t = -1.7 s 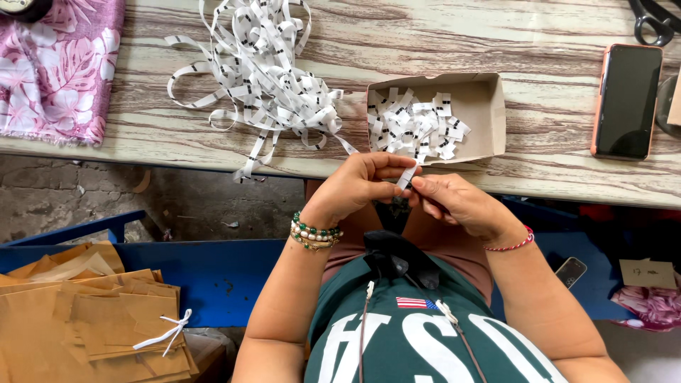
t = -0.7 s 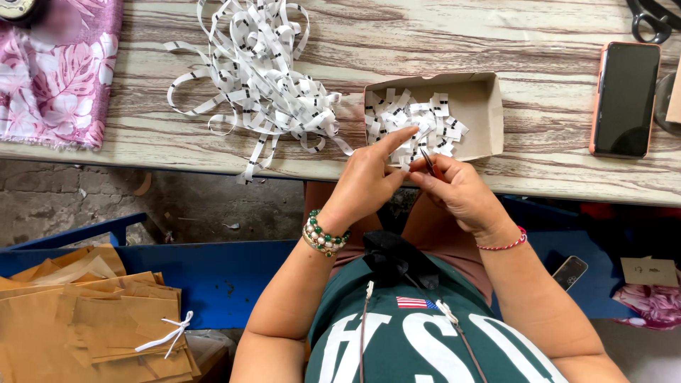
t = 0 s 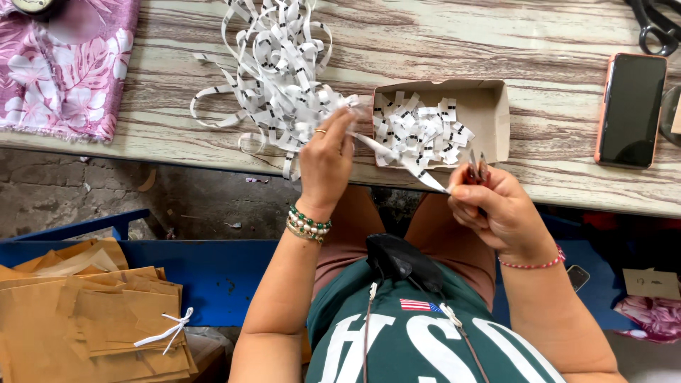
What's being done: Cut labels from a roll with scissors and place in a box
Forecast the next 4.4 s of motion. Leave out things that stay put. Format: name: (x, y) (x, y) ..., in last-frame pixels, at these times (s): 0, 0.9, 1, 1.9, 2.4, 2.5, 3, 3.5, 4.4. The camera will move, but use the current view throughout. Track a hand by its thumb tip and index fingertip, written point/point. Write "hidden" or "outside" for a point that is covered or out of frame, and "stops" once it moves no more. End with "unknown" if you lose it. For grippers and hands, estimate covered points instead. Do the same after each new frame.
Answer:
tangled white label ribbon: (285, 90) (228, 23) (229, 25) (208, 32) stops
small red thread snips: (478, 173) hidden hidden (462, 164) (429, 201) (429, 202) (427, 206) (463, 204) (461, 207)
left hand: (346, 135)/(356, 116) outside (211, 7)/(212, 9) (416, 201)/(426, 172) (418, 213)/(429, 179) (419, 214)/(431, 181) (422, 214)/(435, 182) (412, 179)/(425, 135) (416, 206)/(431, 173)
right hand: (456, 189)/(454, 192) outside (639, 275)/(632, 259) (446, 169)/(441, 176) (434, 194)/(434, 225) (432, 196)/(430, 223) (430, 197)/(431, 223) (451, 178)/(441, 196) (454, 181)/(440, 199)

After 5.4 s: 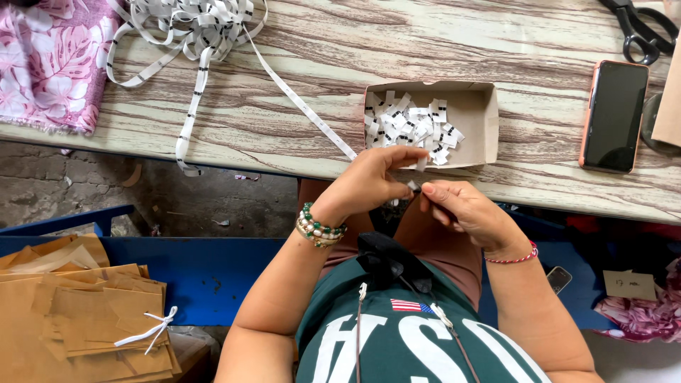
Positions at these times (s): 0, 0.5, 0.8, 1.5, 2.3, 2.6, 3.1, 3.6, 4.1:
small red thread snips: (419, 190) (438, 176) (438, 172) (450, 175) (484, 162) (472, 168) (469, 168) (460, 169) (466, 163)
left hand: (410, 193)/(427, 155) (409, 191)/(427, 131) (409, 193)/(423, 130) (409, 197)/(428, 135) (370, 174)/(383, 143) (416, 174)/(427, 172) (416, 197)/(421, 176) (413, 199)/(421, 181) (412, 187)/(415, 171)
right hand: (427, 184)/(424, 210) (418, 182)/(416, 179) (422, 175)/(420, 181) (417, 191)/(422, 178) (446, 174)/(456, 165) (434, 179)/(443, 168) (434, 178)/(442, 167) (425, 187)/(430, 169) (432, 177)/(440, 165)

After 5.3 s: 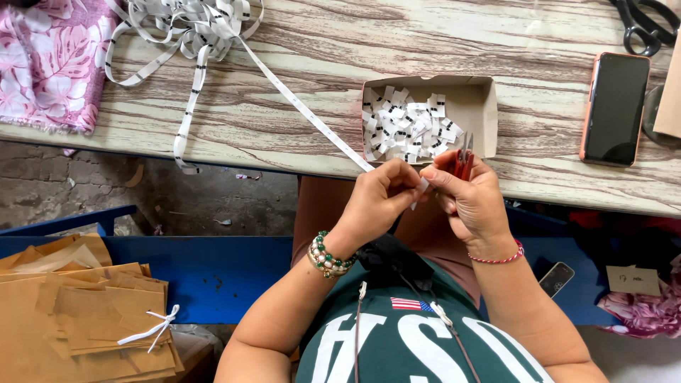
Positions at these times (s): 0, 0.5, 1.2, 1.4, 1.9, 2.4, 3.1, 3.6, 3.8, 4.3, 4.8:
small red thread snips: (464, 161) (441, 182) (414, 207) (409, 202) (441, 167) (439, 166) (451, 154) (456, 151) (452, 152) (458, 152) (417, 190)
left hand: (420, 194)/(424, 183) (409, 205)/(417, 171) (408, 212)/(424, 179) (409, 212)/(424, 177) (402, 176)/(408, 114) (398, 174)/(410, 126) (405, 180)/(420, 154) (407, 176)/(415, 159) (410, 175)/(419, 159) (408, 185)/(421, 160) (407, 198)/(424, 159)
right hand: (427, 169)/(436, 161) (452, 167)/(430, 191) (420, 194)/(421, 221) (418, 193)/(421, 220) (435, 169)/(426, 176) (416, 170)/(416, 164) (428, 160)/(429, 158) (430, 156)/(432, 154) (425, 157)/(427, 155) (446, 154)/(437, 158) (418, 174)/(428, 213)

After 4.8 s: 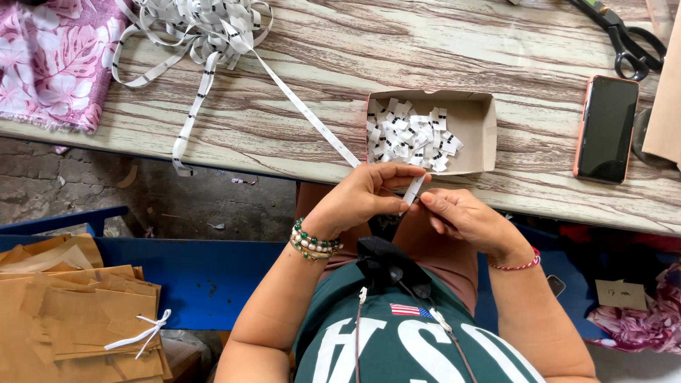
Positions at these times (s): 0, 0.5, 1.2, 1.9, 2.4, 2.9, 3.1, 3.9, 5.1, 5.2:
tangled white label ribbon: (211, 23) (211, 22) (208, 10) outside outside outside outside (210, 2) (215, 11) (215, 10)
small red thread snips: (419, 200) (414, 209) (412, 207) (434, 182) (450, 176) (469, 162) (472, 160) (471, 163) (469, 193) (478, 179)
left hand: (410, 207)/(427, 170) (403, 209)/(425, 171) (404, 209)/(428, 171) (403, 182)/(426, 139) (415, 181)/(445, 125) (406, 184)/(420, 144) (406, 178)/(419, 146) (384, 172)/(397, 141) (421, 202)/(449, 164) (418, 191)/(437, 155)
right hand: (421, 184)/(430, 222) (416, 194)/(424, 224) (413, 191)/(414, 219) (437, 179)/(429, 204) (422, 178)/(424, 170) (442, 166)/(442, 164) (443, 165)/(445, 160) (432, 182)/(441, 159) (431, 209)/(442, 207) (436, 197)/(443, 191)

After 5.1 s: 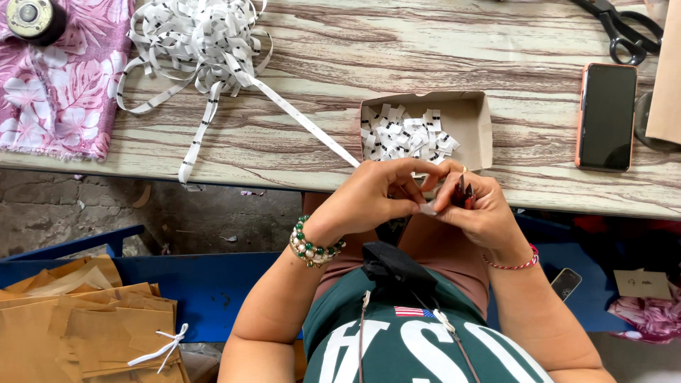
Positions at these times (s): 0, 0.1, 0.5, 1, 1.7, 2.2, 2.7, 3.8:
tangled white label ribbon: (202, 40) (203, 39) (202, 39) (204, 37) (203, 51) (205, 56) (207, 51) (210, 48)
small red thread snips: (462, 193) (470, 178) (456, 174) (458, 175) (417, 200) (409, 217) (412, 204) (451, 170)
left hand: (415, 205)/(440, 165) (413, 194)/(428, 158) (416, 189)/(416, 163) (414, 199)/(425, 176) (401, 217)/(413, 179) (403, 226)/(419, 188) (410, 211)/(422, 170) (411, 206)/(425, 185)
right hand: (426, 211)/(437, 208) (430, 199)/(437, 193) (414, 186)/(422, 168) (417, 189)/(425, 173) (426, 193)/(420, 219) (408, 204)/(423, 237) (417, 200)/(418, 226) (431, 176)/(431, 180)

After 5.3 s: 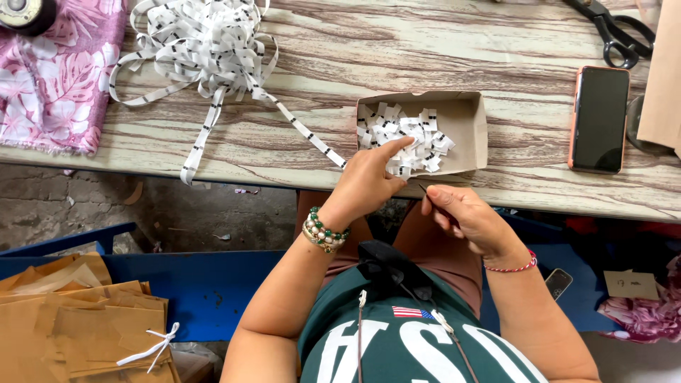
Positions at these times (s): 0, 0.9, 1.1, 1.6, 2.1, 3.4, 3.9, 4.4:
tangled white label ribbon: (206, 43) (213, 51) (211, 52) (219, 57) (220, 56) (224, 62) (224, 67) (227, 68)
small red thread snips: (428, 195) (441, 168) (438, 180) (410, 204) (414, 191) (443, 196) (405, 199) (406, 199)
left hand: (400, 184)/(411, 139) (401, 203)/(417, 184) (397, 206)/(411, 176) (399, 213)/(417, 181) (401, 196)/(415, 162) (394, 198)/(411, 168) (395, 207)/(413, 177) (395, 206)/(416, 174)
right hand: (433, 186)/(426, 210) (419, 173)/(420, 176) (436, 172)/(422, 186) (411, 195)/(413, 224) (420, 184)/(416, 211) (436, 169)/(422, 188) (407, 188)/(408, 217) (407, 186)/(408, 216)

